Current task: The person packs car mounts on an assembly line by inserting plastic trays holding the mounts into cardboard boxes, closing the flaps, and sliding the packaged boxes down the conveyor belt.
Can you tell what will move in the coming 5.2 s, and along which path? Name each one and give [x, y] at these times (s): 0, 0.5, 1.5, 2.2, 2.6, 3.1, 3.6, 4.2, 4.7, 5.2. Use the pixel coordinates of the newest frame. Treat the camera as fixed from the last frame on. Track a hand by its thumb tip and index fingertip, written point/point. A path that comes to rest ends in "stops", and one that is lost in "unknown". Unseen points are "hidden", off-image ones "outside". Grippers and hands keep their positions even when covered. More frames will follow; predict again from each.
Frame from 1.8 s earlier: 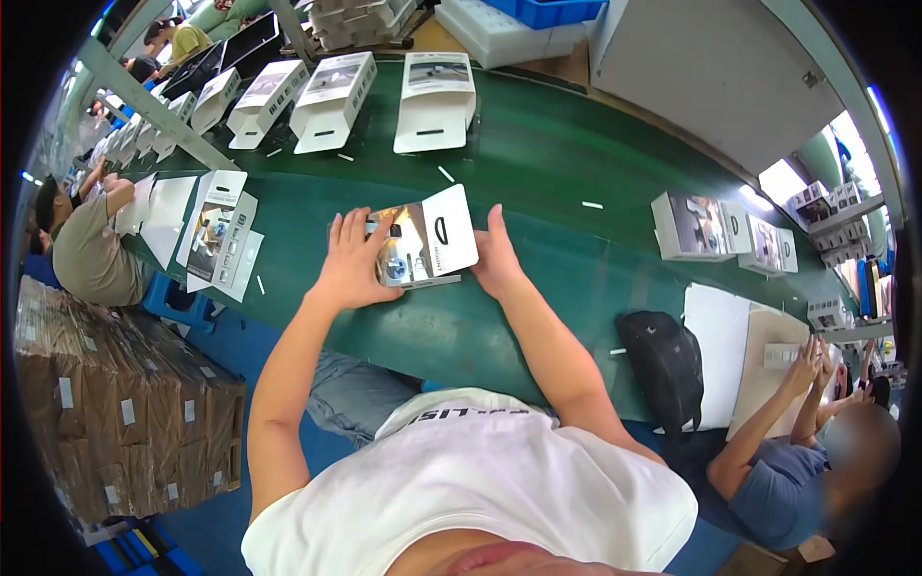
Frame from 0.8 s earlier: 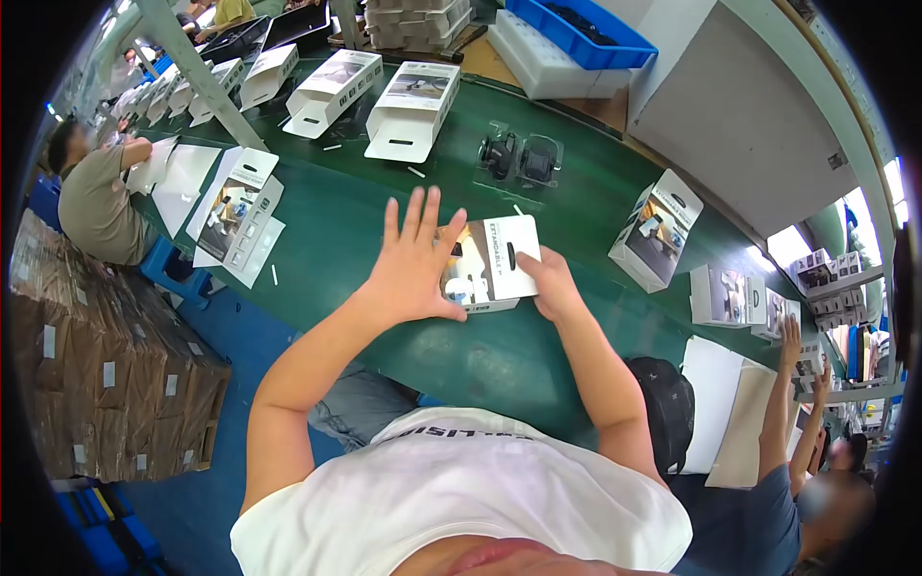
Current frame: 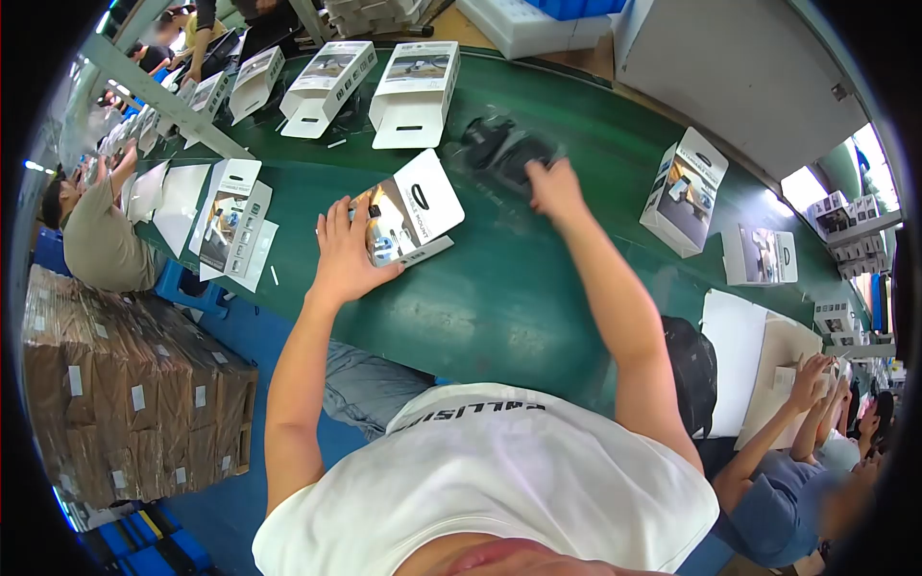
white printed cardboard box: [408, 216] [386, 231] [563, 168] [562, 134] stops
white printed cardboard box: [415, 94] [415, 94] [415, 94] [375, 223] [345, 213] [318, 201] [300, 211] [286, 208] [278, 205] [270, 200]
clear plastic tray with black car mount: [510, 153] [450, 233] hidden hidden hidden hidden hidden hidden hidden hidden
clear plastic tray with black car mount: hidden hidden hidden [384, 105] [392, 107] [338, 193] [308, 200] [277, 192] [272, 183] [267, 183]
left hand: [394, 266]/[362, 197] [362, 282]/[350, 205] [393, 257]/[375, 193] [351, 274]/[340, 196] [320, 251]/[305, 185] [291, 240]/[278, 176] [270, 248]/[272, 188] [257, 241]/[257, 188] [248, 238]/[246, 187] [239, 232]/[236, 182]
right hand: [531, 161]/[540, 176] [456, 241]/[462, 243] [598, 131]/[637, 118] [384, 212]/[398, 192] [423, 89]/[463, 87] [354, 199]/[377, 196] [327, 201]/[344, 198] [296, 212]/[288, 184] [288, 201]/[299, 168] [289, 191]/[308, 171]

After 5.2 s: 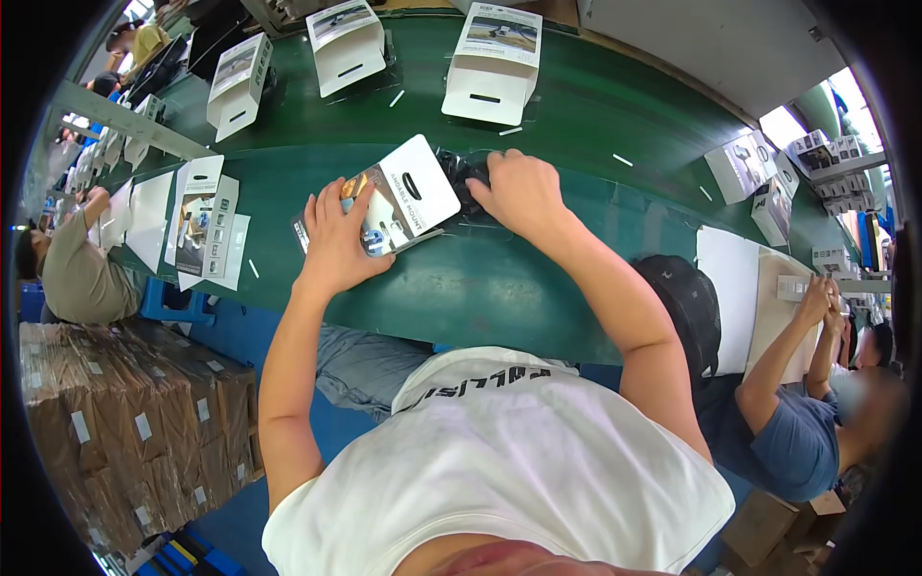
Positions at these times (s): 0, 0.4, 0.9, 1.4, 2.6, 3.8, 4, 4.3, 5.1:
white printed cardboard box: [389, 202] [370, 200] [348, 206] [313, 201] [571, 139] [334, 95] stops
white printed cardboard box: [493, 63] [493, 63] [493, 63] [493, 63] [493, 63] [259, 187] [243, 184] [241, 195] [243, 204]
clear plastic tray with black car mount: [470, 187] [451, 186] [422, 197] [375, 191] hidden hidden hidden hidden hidden
clear plastic tray with black car mount: hidden hidden hidden hidden hidden [506, 83] [452, 83] [297, 182] hidden
left hand: [384, 256]/[369, 182] [365, 253]/[354, 181] [340, 256]/[336, 186] [311, 249]/[306, 182] [362, 264]/[358, 201] [253, 238]/[228, 174] [243, 234]/[218, 171] [239, 242]/[218, 177] [246, 249]/[243, 181]
right hand: [473, 195]/[494, 167] [452, 206]/[456, 181] [436, 193]/[451, 186] [375, 190]/[403, 179] [609, 102]/[662, 88] [523, 64]/[549, 78] [474, 69]/[513, 68] [299, 177]/[345, 158] [252, 197]/[267, 197]

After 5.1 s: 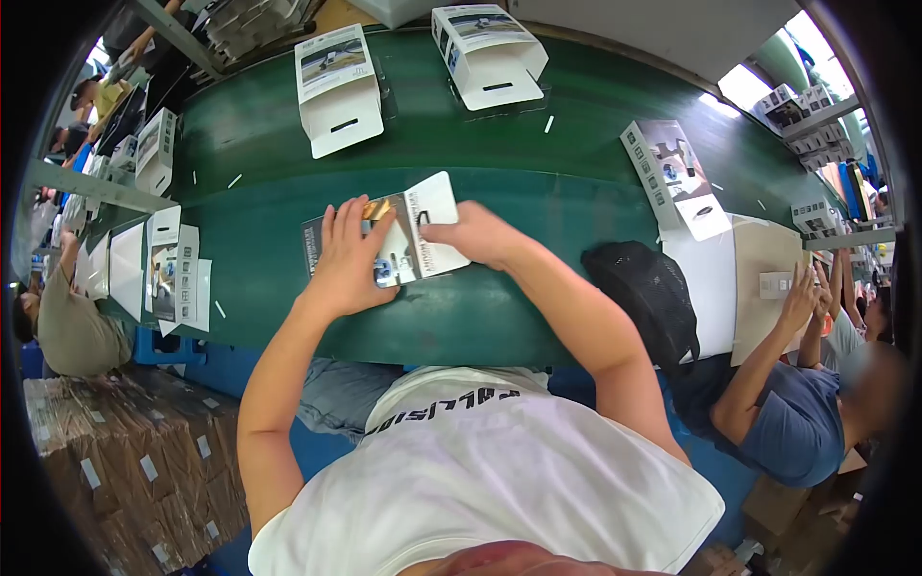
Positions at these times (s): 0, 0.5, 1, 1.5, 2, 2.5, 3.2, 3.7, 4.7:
white printed cardboard box: [395, 236] [658, 84] [626, 59] stops
white printed cardboard box: [490, 55] [490, 55] [513, 49] [350, 247] [284, 229] [283, 255] [261, 255] [301, 196] [390, 45]
white printed cardboard box: [339, 89] [339, 89] [339, 89] [339, 89] [339, 89] [339, 89] [339, 89] [339, 89] [250, 172]
clear plastic tray with black car mount: hidden hidden hidden [485, 77] [512, 90] [329, 259] [291, 237] hidden hidden
left hand: [391, 289]/[389, 209] [416, 308]/[406, 233] [346, 360]/[295, 283] [405, 290]/[390, 212] [291, 278]/[250, 203] [283, 301]/[255, 221] [263, 302]/[237, 227] [295, 279]/[225, 178] [206, 306]/[144, 236]
right hand: [417, 228]/[415, 227] [659, 111]/[656, 105] [573, 103]/[570, 86] [369, 299]/[377, 225] [543, 85]/[549, 102] [338, 271]/[366, 242] [298, 249]/[314, 233] [331, 186]/[339, 177] [282, 157]/[284, 150]

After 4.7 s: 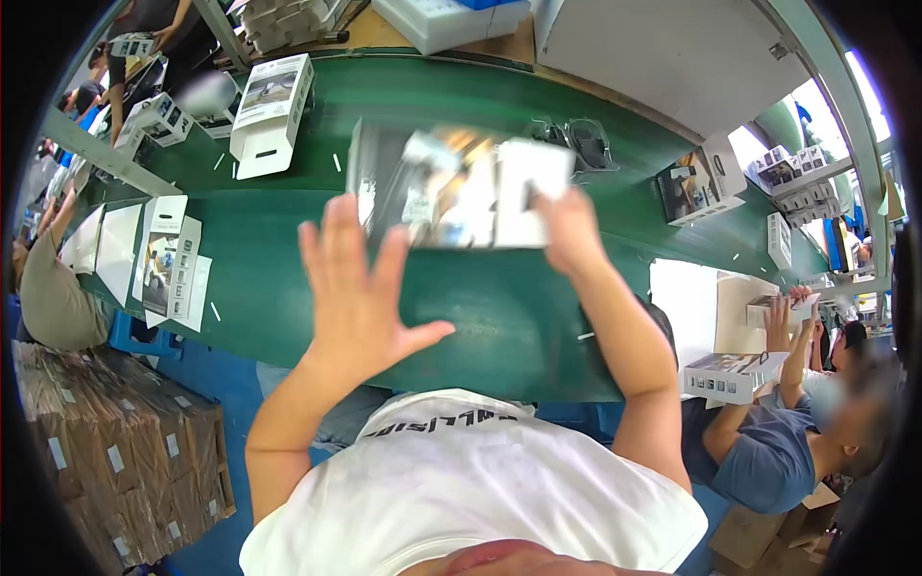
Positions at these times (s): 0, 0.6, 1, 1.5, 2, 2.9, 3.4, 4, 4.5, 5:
white printed cardboard box: [458, 187] [378, 233] [320, 212] [307, 245] [291, 242] [280, 247] [263, 253] [260, 267] [261, 262] [273, 267]
clear plastic tray with black car mount: [575, 145] [575, 145] [465, 160] [372, 248] [352, 244] [329, 268] [310, 301] [320, 286] [328, 256] [328, 287]
left hand: [439, 322]/[402, 219] [380, 280]/[361, 200] [325, 263]/[287, 194] [300, 296]/[287, 215] [281, 291]/[268, 217] [266, 293]/[264, 220] [251, 300]/[253, 230] [246, 309]/[252, 238] [248, 305]/[257, 238] [269, 308]/[269, 238]
right hand: [530, 191]/[522, 183] [574, 114]/[597, 111] [487, 170]/[492, 178] [379, 252]/[401, 236] [362, 240]/[396, 199] [314, 290]/[318, 248] [320, 325]/[304, 285] [308, 280]/[303, 247] [318, 237]/[312, 220] [303, 251]/[304, 238]

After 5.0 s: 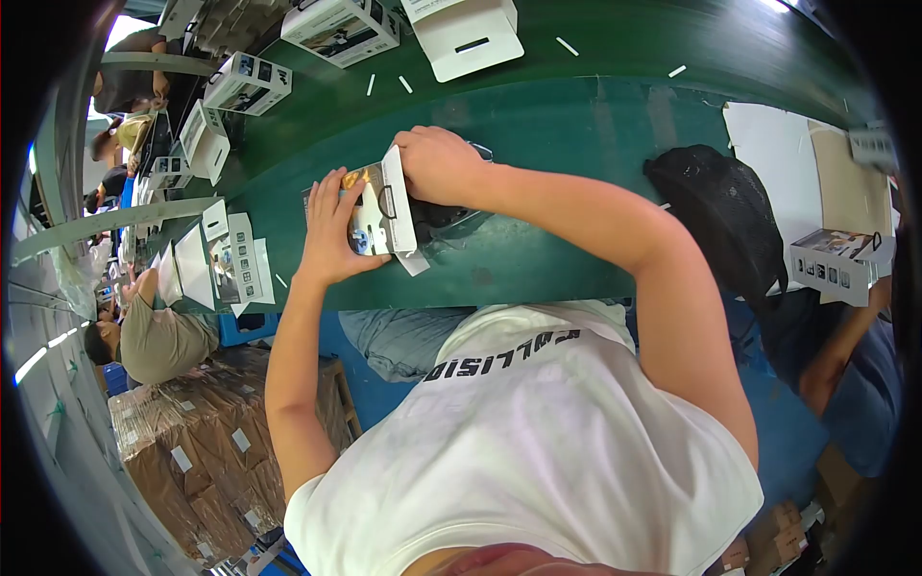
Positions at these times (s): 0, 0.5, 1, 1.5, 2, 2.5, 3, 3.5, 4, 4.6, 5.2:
white printed cardboard box: [373, 209] [380, 200] [371, 196] [371, 191] [396, 190] [394, 204] [396, 255] [412, 232] [441, 135] outside outside
white printed cardboard box: [205, 140] [205, 140] [205, 140] [205, 140] [205, 140] [205, 140] [205, 140] [205, 140] [205, 140] [205, 140] [181, 111]
clear plastic tray with black car mount: [444, 210] [450, 205] [445, 185] [441, 191] [462, 173] [449, 187] [466, 233] hidden hidden hidden hidden
left hand: [380, 252]/[359, 180] [383, 247]/[352, 180] [386, 246]/[352, 180] [381, 244]/[345, 178] [402, 243]/[368, 173] [399, 261]/[353, 181] [408, 295]/[375, 232] [422, 278]/[401, 197] [472, 204]/[420, 109] [407, 249]/[348, 204] [347, 276]/[288, 243]
right hand: [402, 182]/[399, 168] [422, 193]/[424, 135] [411, 222]/[397, 178] [417, 197]/[397, 165] [462, 160]/[483, 148] [451, 179]/[469, 162] [477, 245]/[487, 204] [450, 237]/[453, 207] [475, 147]/[477, 149] outside [301, 91]/[292, 85]

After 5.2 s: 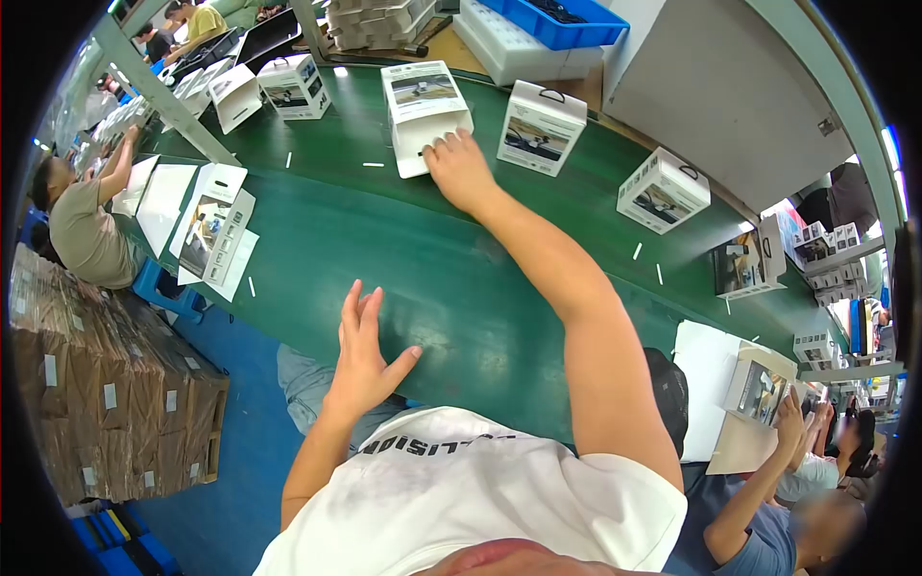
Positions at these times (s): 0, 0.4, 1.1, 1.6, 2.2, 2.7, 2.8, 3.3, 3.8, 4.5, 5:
white printed cardboard box: [426, 115] [388, 256] [288, 232] [311, 234] [333, 250] [326, 253] [324, 253] [301, 239] [289, 195] [339, 100] [351, 105]
clear plastic tray with black car mount: hidden [399, 119] [423, 124] [376, 244] [376, 252] hidden hidden hidden hidden hidden hidden
left hand: [414, 351]/[377, 291] [390, 312]/[362, 213] [312, 284]/[290, 216] [310, 284]/[293, 214] [304, 292]/[306, 222] [303, 295]/[306, 219] [298, 295]/[300, 219] [280, 278]/[286, 208] [296, 246]/[265, 178] [271, 233]/[254, 206] [253, 227]/[238, 201]
right hand: [441, 162]/[436, 151] [456, 245]/[450, 243] [447, 115]/[461, 129] [391, 245]/[418, 236] [362, 254]/[387, 241] [343, 262]/[364, 241] [353, 261]/[371, 239] [321, 208]/[298, 214] [296, 210]/[320, 198] [347, 78]/[353, 56] [247, 109]/[245, 103]

